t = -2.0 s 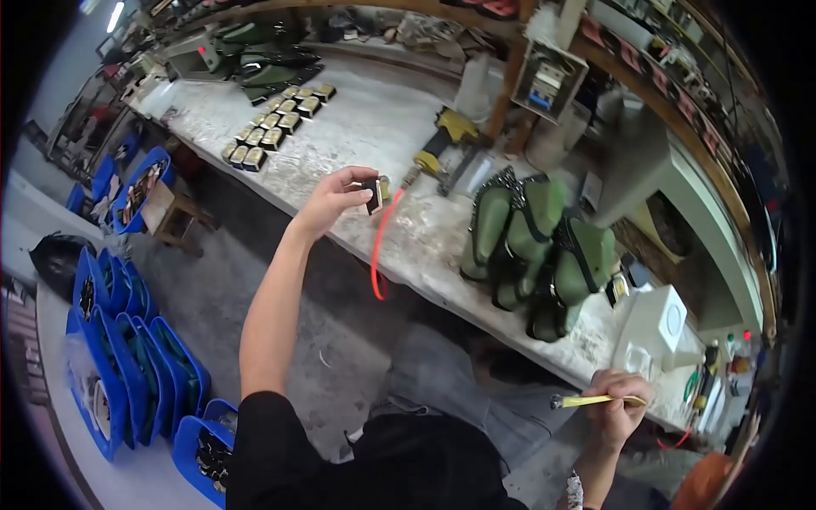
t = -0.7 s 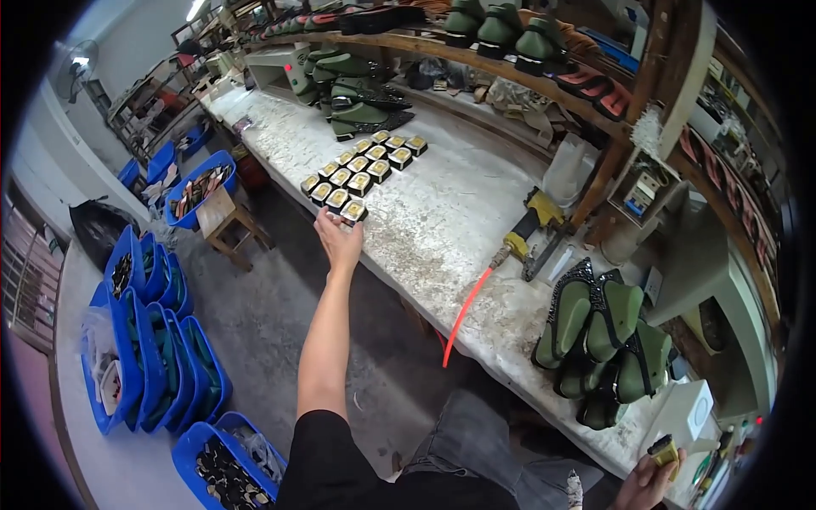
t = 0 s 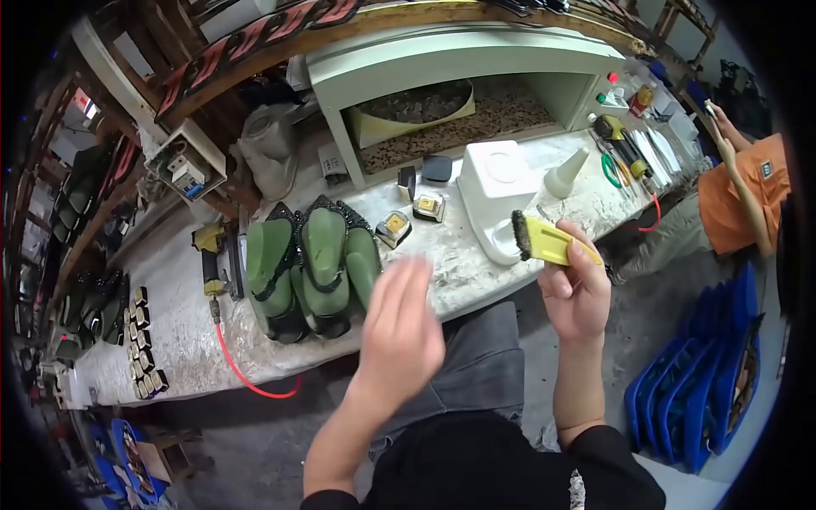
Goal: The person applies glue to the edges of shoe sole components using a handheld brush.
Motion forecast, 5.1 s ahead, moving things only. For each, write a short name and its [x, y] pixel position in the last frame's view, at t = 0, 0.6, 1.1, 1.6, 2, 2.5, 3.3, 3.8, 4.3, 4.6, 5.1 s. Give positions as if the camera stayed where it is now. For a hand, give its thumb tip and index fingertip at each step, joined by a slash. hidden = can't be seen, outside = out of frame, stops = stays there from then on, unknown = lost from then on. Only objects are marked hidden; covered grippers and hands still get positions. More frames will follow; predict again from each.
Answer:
yellow glue brush: [548, 241] [580, 265] [529, 295] [395, 387] [368, 411] [385, 422] [339, 433] [315, 419] [313, 437] [329, 432] [425, 355]
black and gold heel block: [394, 228] [448, 272] [417, 379] [323, 400] [316, 402] [320, 399] [299, 397] [294, 408] [299, 418] [303, 413] [284, 386]
left hand: [429, 309]/[433, 271] [456, 282]/[444, 258] [416, 399]/[420, 344] [350, 415]/[289, 399] [345, 406]/[305, 438] [342, 409]/[309, 431] [330, 398]/[268, 410] [322, 434]/[270, 381] [286, 450]/[286, 381] [284, 434]/[281, 372] [287, 423]/[279, 358]
right hand: [574, 249]/[560, 220] [598, 274]/[589, 251] [553, 299]/[535, 276] [425, 386]/[405, 360] [388, 415]/[369, 395] [413, 420]/[396, 403] [361, 408]/[333, 408] [339, 424]/[331, 427] [347, 446]/[340, 460] [366, 424]/[352, 429] [443, 324]/[421, 323]

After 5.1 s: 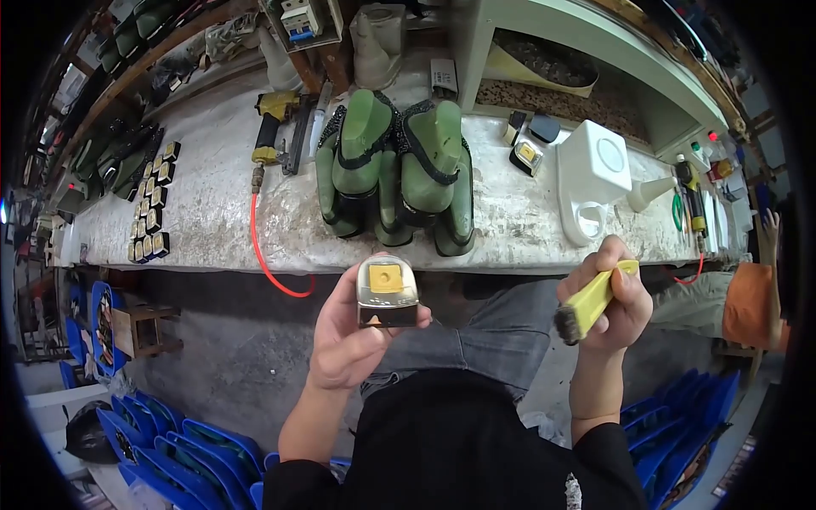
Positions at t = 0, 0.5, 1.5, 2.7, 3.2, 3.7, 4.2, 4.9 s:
yellow glue brush: [592, 301] [555, 324] [451, 340] [468, 288] [504, 266] [582, 267] [661, 298] [664, 314]
black and gold heel block: [386, 292] [371, 293] [364, 310] [213, 208] [157, 203] [161, 215] stops
black and gold heel block: [515, 127] [515, 127] [515, 127] [515, 127] [515, 127] [515, 127] [515, 127] [530, 188]
left hand: [376, 340]/[386, 256] [330, 319]/[386, 260] [355, 356]/[358, 270] [217, 229]/[194, 214] [162, 205]/[135, 207] [156, 219]/[127, 216] [534, 244]/[552, 210] [539, 198]/[542, 181]
right hand: [618, 277]/[605, 268] [593, 276]/[564, 288] [414, 334]/[412, 341] [470, 228]/[460, 216] [523, 200]/[500, 190] [613, 210]/[600, 179] [692, 264]/[682, 259] [693, 300]/[679, 293]

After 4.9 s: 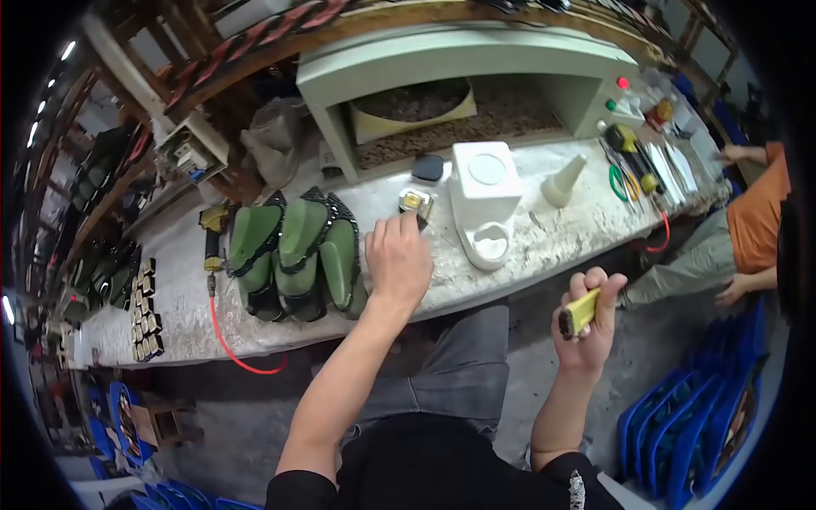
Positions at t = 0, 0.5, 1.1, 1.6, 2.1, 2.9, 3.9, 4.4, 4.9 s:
yellow glue brush: [580, 312] [582, 310] [462, 306] [351, 352] [339, 373] [284, 401] [250, 384] [274, 366] [292, 324]
black and gold heel block: [411, 233] [432, 278] [320, 371] [290, 358] [302, 366] [282, 372] [257, 385] [190, 299] [183, 307]
left hand: [415, 241]/[413, 224] [427, 290]/[416, 248] [291, 388]/[313, 332] [311, 384]/[251, 357] [318, 380]/[274, 399] [296, 395]/[232, 377] [234, 414]/[244, 348] [185, 310]/[182, 296] [190, 311]/[166, 310]
right hand: [621, 281]/[592, 282] [614, 286]/[592, 286] [496, 261]/[466, 274] [375, 349]/[363, 320] [354, 377]/[342, 356] [301, 419]/[289, 424] [273, 407]/[270, 410] [279, 373]/[284, 362] [291, 326]/[300, 310]

